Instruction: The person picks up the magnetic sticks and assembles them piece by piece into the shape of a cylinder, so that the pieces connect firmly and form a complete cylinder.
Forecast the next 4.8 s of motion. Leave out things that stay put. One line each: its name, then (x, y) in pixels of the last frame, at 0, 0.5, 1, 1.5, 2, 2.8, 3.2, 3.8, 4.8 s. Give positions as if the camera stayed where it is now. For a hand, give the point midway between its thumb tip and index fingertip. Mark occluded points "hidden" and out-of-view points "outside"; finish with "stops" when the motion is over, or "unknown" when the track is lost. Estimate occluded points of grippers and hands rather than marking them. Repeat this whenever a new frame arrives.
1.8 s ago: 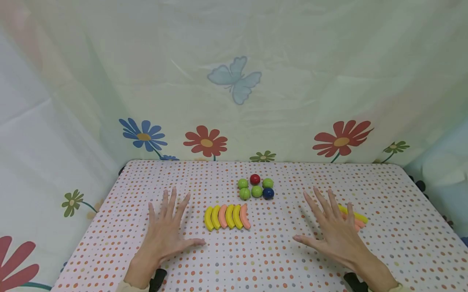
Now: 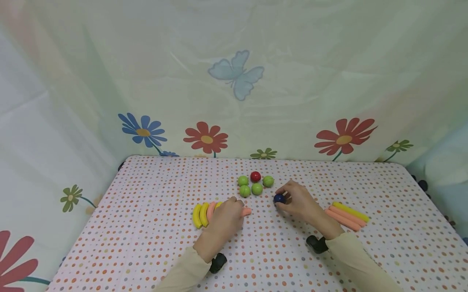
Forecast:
dark blue magnetic ball: (279, 200) (271, 210) (264, 215) (275, 219) (294, 229) (300, 234) (295, 230) (287, 219) (284, 226)
pink curved magnetic stick: (245, 212) (252, 215) (252, 216) (257, 220) (275, 230) (280, 234) (276, 225) (270, 212) (270, 215)
green magnetic ball: (245, 191) (245, 191) (245, 191) (245, 191) (247, 191) (254, 222) (250, 225) (252, 216) (255, 216)
left hand: (251, 216) (258, 219) (259, 219) (263, 216) (257, 192) (266, 224) (263, 227) (263, 218) (268, 218)
right hand: (287, 201) (278, 212) (270, 217) (279, 223) (298, 234) (305, 240) (300, 233) (291, 220) (285, 218)

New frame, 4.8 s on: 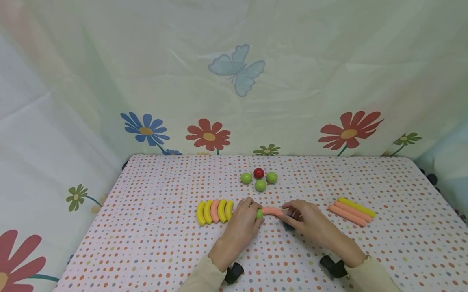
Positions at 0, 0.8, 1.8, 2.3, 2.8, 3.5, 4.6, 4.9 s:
dark blue magnetic ball: (289, 223) (295, 230) (297, 232) (292, 232) (291, 232) (291, 235) (311, 258) (302, 259)
pink curved magnetic stick: (274, 212) (280, 213) (285, 212) (281, 212) (281, 212) (281, 217) (309, 240) (307, 241)
green magnetic ball: (259, 213) (263, 212) (270, 208) (264, 208) (265, 208) (265, 209) (291, 221) (293, 221)
yellow curved magnetic stick: (228, 209) hidden (250, 212) (253, 211) (253, 211) (253, 211) (273, 221) (275, 217)
left hand: (272, 215) (248, 206) (261, 214) (265, 214) (264, 213) (265, 214) (273, 189) (270, 197)
right hand: (289, 215) (289, 217) (294, 214) (288, 215) (288, 214) (277, 208) (297, 225) (298, 225)

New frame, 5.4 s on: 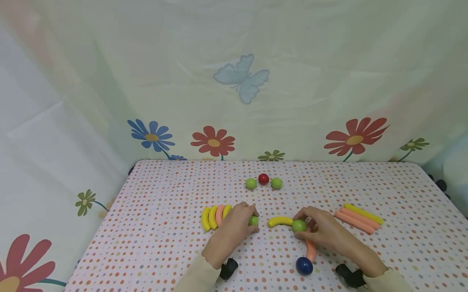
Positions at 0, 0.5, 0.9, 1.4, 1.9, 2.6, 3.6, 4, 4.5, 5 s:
dark blue magnetic ball: (304, 265) (299, 262) (296, 261) (296, 261) (296, 260) (285, 244) (283, 241) (284, 240) (265, 241) (253, 236)
pink curved magnetic stick: (312, 247) (309, 245) (305, 244) (304, 244) (304, 243) (293, 230) (291, 228) (292, 235) (285, 237) (276, 240)
green magnetic ball: (299, 226) (298, 224) (294, 223) (294, 224) (294, 223) (283, 211) (284, 208) (284, 208) (285, 216) (284, 220)
yellow curved magnetic stick: (280, 221) (279, 218) (277, 216) (277, 216) (277, 216) (267, 205) (268, 202) (268, 202) (272, 205) (272, 207)
green magnetic ball: (254, 221) (257, 222) (262, 221) (262, 222) (261, 222) (251, 213) (253, 210) (253, 210) (254, 205) (254, 205)
yellow curved magnetic stick: (226, 212) (226, 212) (226, 212) (226, 212) (226, 212) (238, 212) (245, 222) (246, 222) (246, 219) (246, 217)
left hand: (268, 224) (272, 226) (276, 224) (277, 224) (268, 216) (247, 214) (258, 222) (260, 221) (260, 216) (260, 215)
right hand: (304, 229) (303, 227) (300, 225) (299, 225) (299, 226) (288, 214) (290, 209) (291, 244) (272, 245) (260, 238)

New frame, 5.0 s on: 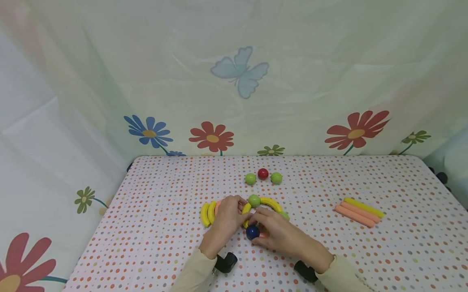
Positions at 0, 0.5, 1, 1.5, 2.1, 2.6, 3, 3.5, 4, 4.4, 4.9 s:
pink curved magnetic stick: (276, 236) (266, 240) stops
green magnetic ball: (284, 216) (281, 222) (282, 230) stops
yellow curved magnetic stick: (272, 203) (269, 202) (279, 214) (279, 215) (277, 211) stops
right hand: (260, 234) (266, 204) (268, 202) (270, 205) (289, 236) (290, 237) (272, 237) (256, 229) (273, 221) (354, 198) (372, 203)

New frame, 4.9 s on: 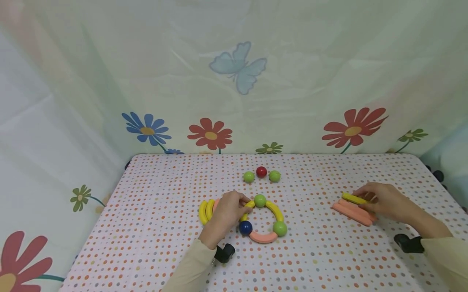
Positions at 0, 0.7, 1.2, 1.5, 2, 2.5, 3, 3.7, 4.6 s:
yellow straight magnetic stick: (357, 200) (274, 181) (258, 187) stops
pink straight magnetic stick: (356, 209) (356, 209) (356, 209) (356, 209) (356, 209) (356, 209) (351, 208) (300, 202) (283, 216)
right hand: (369, 201) (286, 187) (268, 189) (268, 188) (283, 183) (354, 200) (359, 204) (307, 199) (293, 213)

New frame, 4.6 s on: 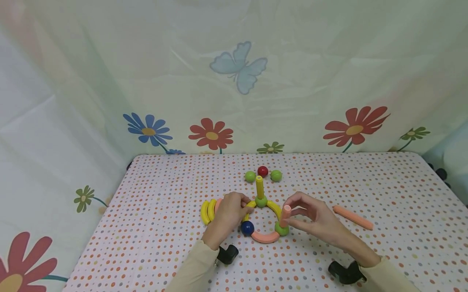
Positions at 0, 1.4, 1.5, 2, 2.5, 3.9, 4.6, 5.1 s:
pink straight magnetic stick: (353, 217) (350, 217) (349, 217) (336, 206) (266, 190) (245, 218) stops
green magnetic ball: (276, 175) (276, 175) (276, 175) (276, 175) (276, 175) (276, 175) (276, 175) (284, 183)
left hand: (262, 208) (275, 200) (274, 200) (264, 207) stops
right hand: (295, 213) (356, 215) (357, 215) (342, 203) (276, 192) (261, 207) (286, 174) (292, 183)

